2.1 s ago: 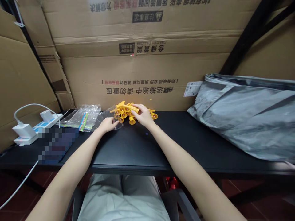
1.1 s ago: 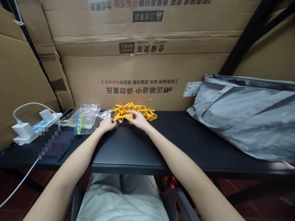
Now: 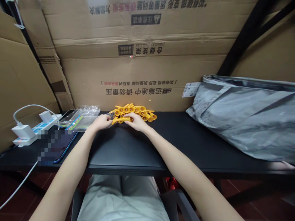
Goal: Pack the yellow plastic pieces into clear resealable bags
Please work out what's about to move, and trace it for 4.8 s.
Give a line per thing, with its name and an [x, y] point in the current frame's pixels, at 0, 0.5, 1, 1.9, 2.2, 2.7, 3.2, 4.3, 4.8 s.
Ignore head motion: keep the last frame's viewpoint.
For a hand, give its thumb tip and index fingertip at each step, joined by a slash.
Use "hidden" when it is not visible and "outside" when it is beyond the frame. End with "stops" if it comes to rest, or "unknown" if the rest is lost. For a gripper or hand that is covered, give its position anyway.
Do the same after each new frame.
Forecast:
clear resealable bag with colorful header: [93, 122] [97, 126] [99, 128] [100, 130] [99, 129] [104, 126] hidden [109, 125] [112, 126]
yellow plastic horn piece: [122, 120] [120, 124] [120, 125] [112, 130] [109, 128] [106, 128] [101, 122] [102, 130] [103, 131]
left hand: [112, 121]/[109, 125] [117, 125]/[113, 126] [117, 128]/[114, 129] [103, 119]/[105, 116] [106, 119]/[108, 118] [113, 114]/[115, 113] unknown
right hand: [125, 121]/[122, 117] [121, 126]/[118, 122] [121, 126]/[120, 122] [118, 133]/[115, 130] [115, 131]/[112, 130] [107, 130]/[109, 130] [108, 126]/[106, 121] [109, 131]/[106, 127] [111, 137]/[105, 129]

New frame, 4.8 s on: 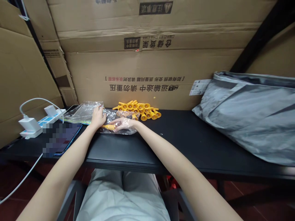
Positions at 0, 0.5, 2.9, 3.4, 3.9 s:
yellow plastic horn piece: hidden hidden [122, 120] [113, 120] [115, 120]
left hand: [104, 114]/[105, 108] [108, 115]/[107, 110] [103, 110]/[106, 111] [104, 110]/[109, 111] [112, 118]/[114, 116]
right hand: [115, 133]/[108, 125] [138, 113]/[134, 113] [125, 121]/[126, 117] [116, 122]/[114, 118] [119, 124]/[117, 118]

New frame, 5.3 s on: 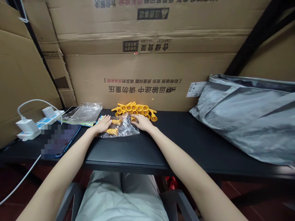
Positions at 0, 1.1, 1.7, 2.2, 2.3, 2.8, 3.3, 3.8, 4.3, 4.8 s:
yellow plastic horn piece: [153, 117] [155, 117] [156, 120] [139, 122] [136, 123] [125, 123] [117, 122] stops
right hand: [132, 122]/[131, 116] [158, 115]/[153, 113] [160, 123]/[157, 121] [141, 126]/[139, 123] [136, 125]/[136, 124] [128, 125]/[129, 127] [127, 125]/[122, 123] [127, 126]/[125, 124] [127, 129]/[123, 127] [153, 111]/[150, 106]

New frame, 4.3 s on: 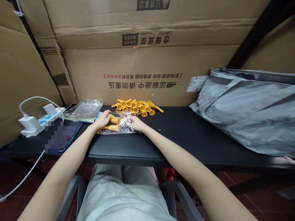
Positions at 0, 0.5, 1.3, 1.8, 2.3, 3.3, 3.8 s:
yellow plastic horn piece: [156, 107] [153, 105] [154, 108] [153, 106] [159, 101] [139, 121] [130, 124]
right hand: [128, 124]/[123, 123] [153, 107]/[150, 102] [152, 109]/[154, 107] [152, 108]/[153, 103] [156, 100]/[160, 93] [136, 123]/[131, 120] [127, 125]/[127, 124]

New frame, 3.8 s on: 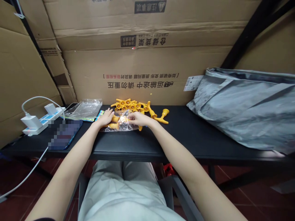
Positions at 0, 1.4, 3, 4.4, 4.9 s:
yellow plastic horn piece: [129, 122] [119, 122] hidden hidden hidden
yellow plastic horn piece: [163, 117] [163, 117] [163, 117] [162, 117] [150, 111]
right hand: [126, 123]/[126, 123] [124, 122]/[127, 124] [145, 108]/[143, 108] [160, 119]/[162, 117] [150, 115]/[148, 110]

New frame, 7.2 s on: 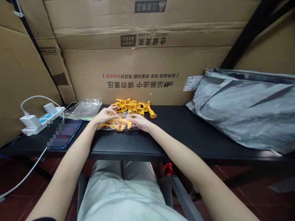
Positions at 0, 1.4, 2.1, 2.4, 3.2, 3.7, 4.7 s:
yellow plastic horn piece: [110, 126] [110, 126] [110, 126] [110, 126] [117, 130] [118, 131] [129, 126]
yellow plastic horn piece: [124, 122] [119, 119] hidden hidden hidden hidden hidden
left hand: [120, 116]/[119, 116] [109, 105]/[111, 108] [101, 103]/[106, 107] [105, 111]/[102, 108] [108, 113]/[107, 109] [115, 117]/[110, 120] [118, 114]/[117, 116]
right hand: [127, 119]/[128, 118] [122, 122]/[125, 120] [131, 111]/[128, 121] [129, 118]/[129, 121] [135, 117]/[137, 120] [139, 120]/[146, 128] [138, 102]/[135, 104]

